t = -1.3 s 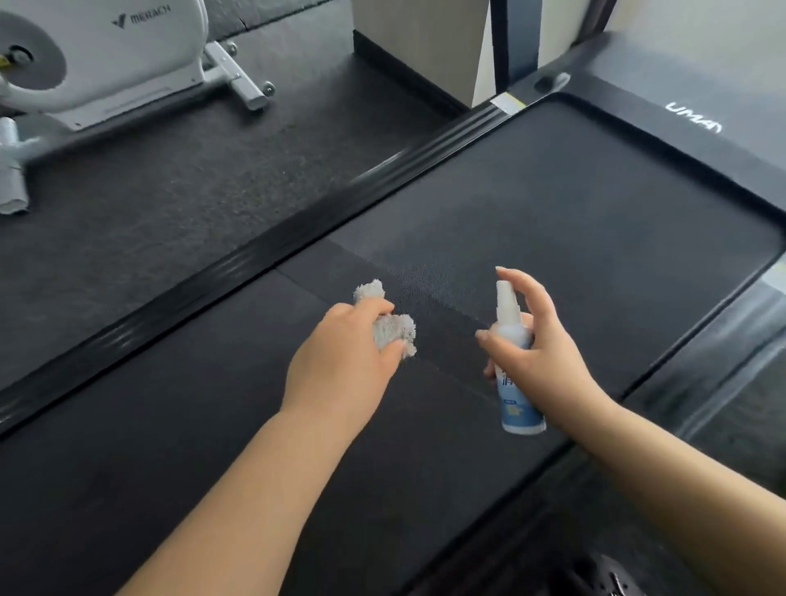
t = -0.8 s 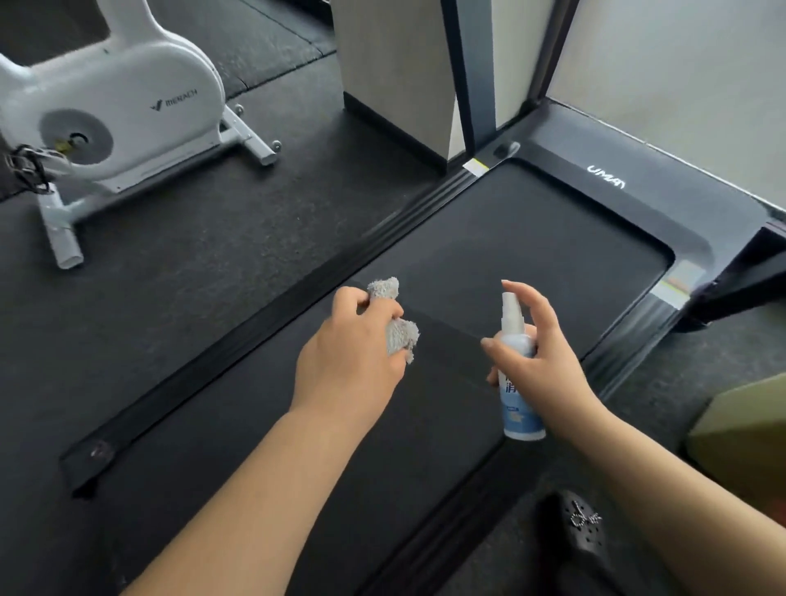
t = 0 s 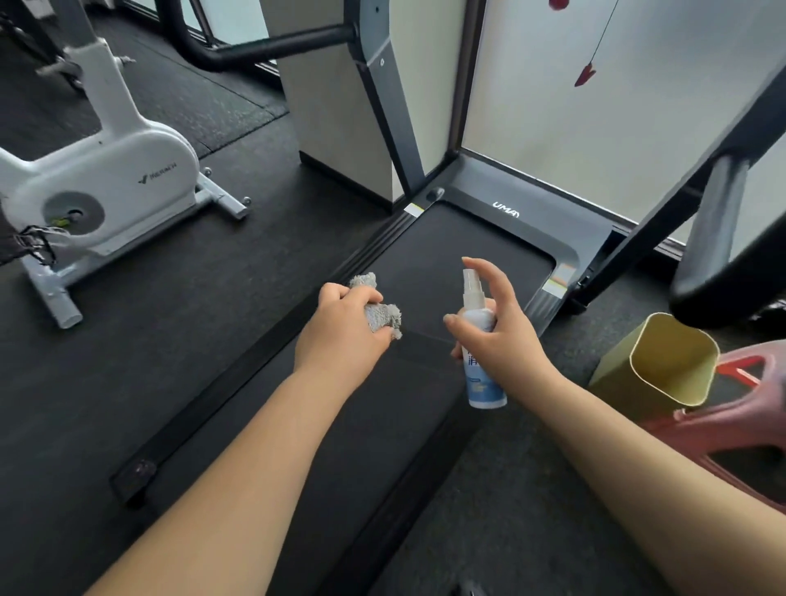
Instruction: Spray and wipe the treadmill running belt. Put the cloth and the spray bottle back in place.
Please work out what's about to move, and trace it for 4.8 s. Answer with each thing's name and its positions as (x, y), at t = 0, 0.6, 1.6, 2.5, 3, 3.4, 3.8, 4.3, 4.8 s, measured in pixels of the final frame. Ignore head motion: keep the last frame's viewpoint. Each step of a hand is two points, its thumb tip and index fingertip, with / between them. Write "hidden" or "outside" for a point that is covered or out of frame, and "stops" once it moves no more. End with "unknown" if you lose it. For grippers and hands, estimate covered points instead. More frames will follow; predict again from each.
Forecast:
gray cleaning cloth: (377, 310) (380, 371) outside outside outside outside outside outside outside
blue and white spray bottle: (480, 344) (526, 537) hidden outside outside outside outside outside outside
left hand: (388, 324)/(380, 295) (393, 406)/(394, 349) outside outside outside outside outside outside outside
right hand: (446, 316)/(459, 259) (483, 456)/(537, 373) unknown

